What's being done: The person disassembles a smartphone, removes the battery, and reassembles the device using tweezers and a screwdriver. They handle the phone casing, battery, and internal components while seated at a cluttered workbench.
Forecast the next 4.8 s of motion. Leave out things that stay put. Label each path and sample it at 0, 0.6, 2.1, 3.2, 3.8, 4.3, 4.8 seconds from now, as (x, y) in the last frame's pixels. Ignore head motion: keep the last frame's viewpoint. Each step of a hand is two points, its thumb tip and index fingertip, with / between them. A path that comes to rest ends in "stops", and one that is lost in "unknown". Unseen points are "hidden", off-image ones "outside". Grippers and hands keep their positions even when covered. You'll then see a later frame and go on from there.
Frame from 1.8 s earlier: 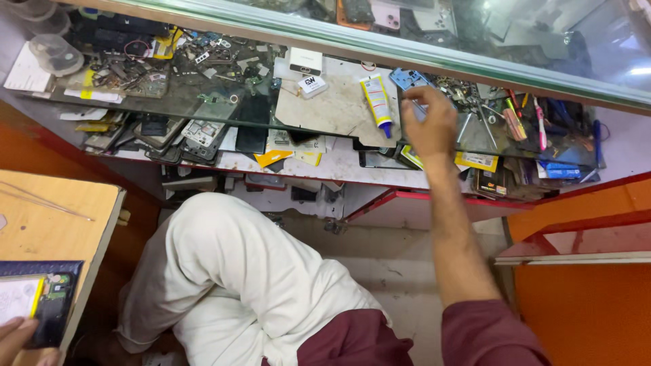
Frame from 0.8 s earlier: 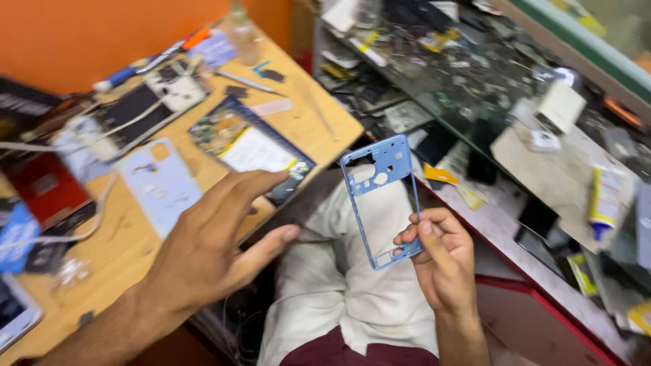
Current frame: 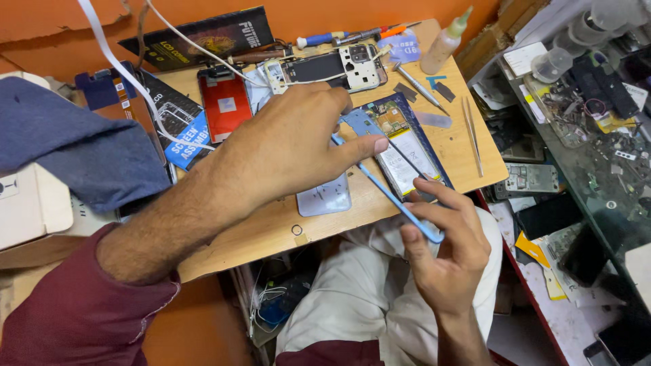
blue phone mid-frame: (390, 171) (419, 142) (396, 157) stops
small clear plastic bag: hidden hidden outside (383, 130) (378, 136) (378, 113) (378, 113)
black camera lens cover: hidden hidden outside (381, 127) (379, 135) (375, 111) (377, 112)
left hand: (381, 144)/(336, 124) (359, 89)/(328, 113) (350, 197)/(358, 174) (377, 131)/(379, 116) (373, 126)/(384, 122) (365, 102)/(374, 95) (361, 105)/(367, 97)
right hand: (399, 223)/(410, 203) (419, 190)/(431, 173) outside (399, 127)/(398, 112) (389, 105)/(412, 128) (397, 108)/(403, 97) (399, 115)/(398, 106)

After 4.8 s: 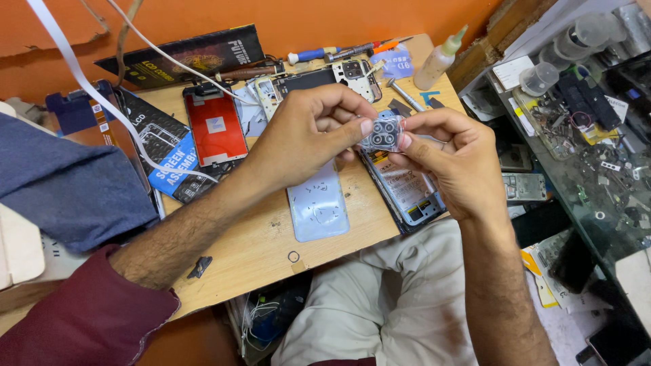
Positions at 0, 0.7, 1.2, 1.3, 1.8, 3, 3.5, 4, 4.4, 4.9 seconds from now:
small clear plastic bag: (384, 134) (380, 140) (379, 138) (376, 133) (386, 129) (403, 120) (391, 127) (361, 88) hidden hidden
black camera lens cover: (384, 133) (381, 140) (394, 136) (400, 131) (462, 131) hidden hidden (440, 134) stops
tiny blue side button: hidden hidden hidden hidden hidden hidden hidden (448, 148) (433, 143) (426, 128)
left hand: (369, 127)/(373, 118) (369, 135)/(370, 127) (371, 137)/(372, 123) (369, 133)/(371, 119) (367, 130)/(368, 119) (378, 135)/(382, 98) (377, 127)/(375, 110) (348, 93)/(341, 77) (383, 116)/(384, 94) (411, 131)/(402, 121)
right hand: (405, 137)/(404, 126) (405, 139)/(399, 131) (417, 132)/(410, 133) (422, 124)/(417, 128) (475, 122)/(475, 117) (430, 130)/(424, 129) (408, 148)/(409, 137) (462, 146)/(467, 140) (447, 151)/(453, 140) (423, 182)/(435, 159)

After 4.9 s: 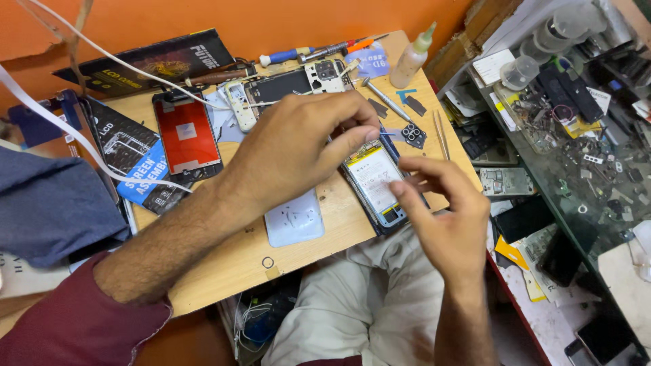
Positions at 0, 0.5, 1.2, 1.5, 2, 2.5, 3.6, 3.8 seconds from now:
blue phone mid-frame: (374, 177) (393, 158) (379, 190) (384, 194) (378, 197) (378, 197) (368, 186) (367, 187)
tiny blue side button: (388, 132) (370, 113) (384, 148) (391, 165) (402, 157) hidden hidden hidden
left hand: (372, 136)/(364, 126) (358, 116)/(349, 106) (373, 148)/(368, 144) (376, 167)/(374, 163) (386, 160)/(394, 164) (389, 162)/(384, 157) (347, 159)/(341, 149) (346, 159)/(340, 148)
right hand: (392, 186)/(404, 162) (411, 171)/(419, 170) (425, 159)/(431, 148) (397, 173)/(403, 151) (406, 166)/(410, 154) (400, 162)/(408, 155) (373, 164)/(378, 156) (371, 162)/(377, 156)

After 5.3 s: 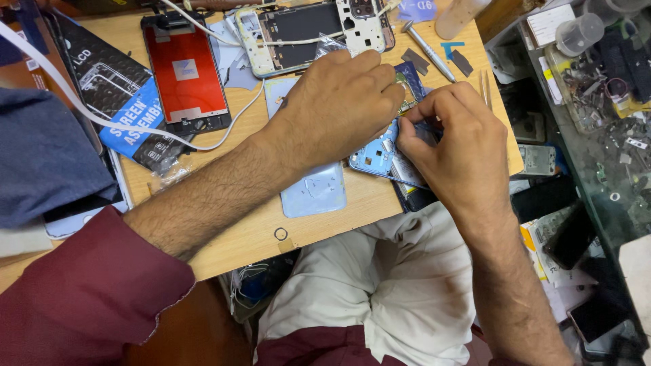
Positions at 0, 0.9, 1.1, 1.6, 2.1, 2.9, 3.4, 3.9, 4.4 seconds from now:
blue phone mid-frame: (399, 157) (405, 165) (408, 166) (409, 165) (405, 165) (404, 168) (403, 170) (406, 170) (410, 171)
left hand: (384, 110)/(383, 102) (383, 116)/(381, 102) (384, 115)/(380, 105) (385, 113)/(380, 109) (395, 126)/(384, 105) (395, 122)/(389, 110) (394, 121)/(382, 113) (394, 122)/(383, 115) (393, 121)/(379, 117)
right hand: (403, 123)/(418, 116) (408, 126)/(418, 116) (417, 125)/(425, 114) (417, 129)/(426, 121) (416, 131)/(424, 119) (416, 134)/(427, 133) (414, 137)/(426, 130) (415, 139)/(426, 131) (434, 138)/(433, 129)

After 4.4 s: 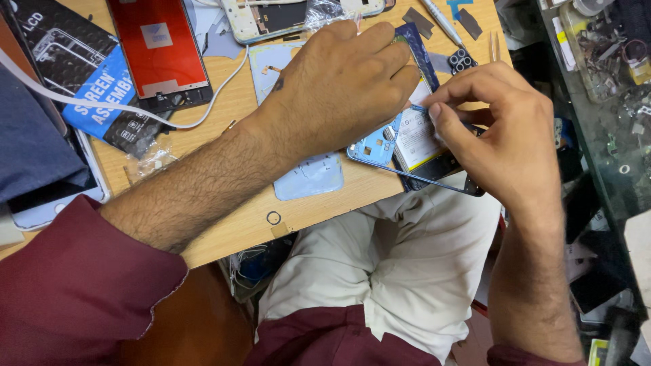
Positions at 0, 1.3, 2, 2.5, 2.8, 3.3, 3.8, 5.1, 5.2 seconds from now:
blue phone mid-frame: (413, 145) (416, 145) (410, 139) (409, 139) (408, 141) (411, 144) (411, 145) (424, 142) (428, 141)
left hand: (394, 90)/(378, 87) (398, 107)/(406, 90) (398, 95)/(393, 84) (392, 105)/(386, 86) (395, 110)/(388, 90) (398, 117)/(397, 93) (397, 111)/(393, 96) (426, 123)/(416, 96) (432, 119)/(421, 94)
right hand: (439, 108)/(439, 98) (441, 110)/(441, 101) (429, 114)/(439, 107) (422, 109)/(431, 102) (420, 108)/(434, 103) (423, 110)/(437, 102) (420, 114)/(432, 103) (452, 112)/(457, 103) (456, 113)/(462, 104)

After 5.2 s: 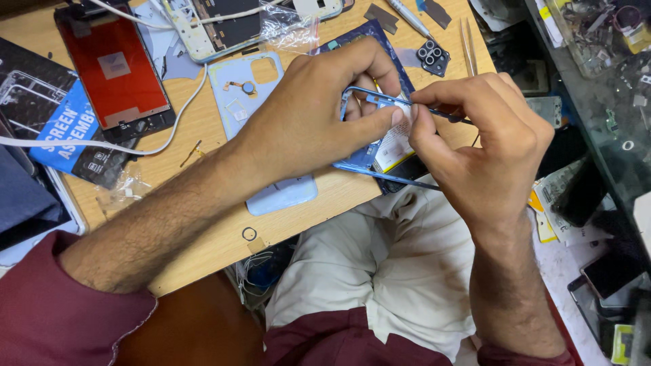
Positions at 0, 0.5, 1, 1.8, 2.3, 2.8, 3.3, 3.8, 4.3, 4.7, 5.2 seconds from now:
blue phone mid-frame: (399, 141) (398, 145) (399, 146) (395, 142) (398, 142) (398, 134) (392, 147) (387, 150) (387, 149) stops
left hand: (400, 118)/(386, 93) (406, 117)/(396, 94) (404, 120)/(405, 99) (401, 115)/(389, 96) (394, 109)/(389, 88) (370, 97)/(368, 75) (374, 111)/(359, 97) (372, 115)/(352, 102) (362, 111)/(347, 102) (360, 109)/(351, 97) (355, 108)/(352, 92)
right hand: (426, 109)/(428, 100) (424, 108)/(428, 100) (422, 108)/(430, 107) (413, 103)/(422, 101) (416, 104)/(425, 101) (409, 101)/(411, 86) (401, 115)/(403, 102) (402, 136)/(392, 116) (399, 134)/(391, 115) stops

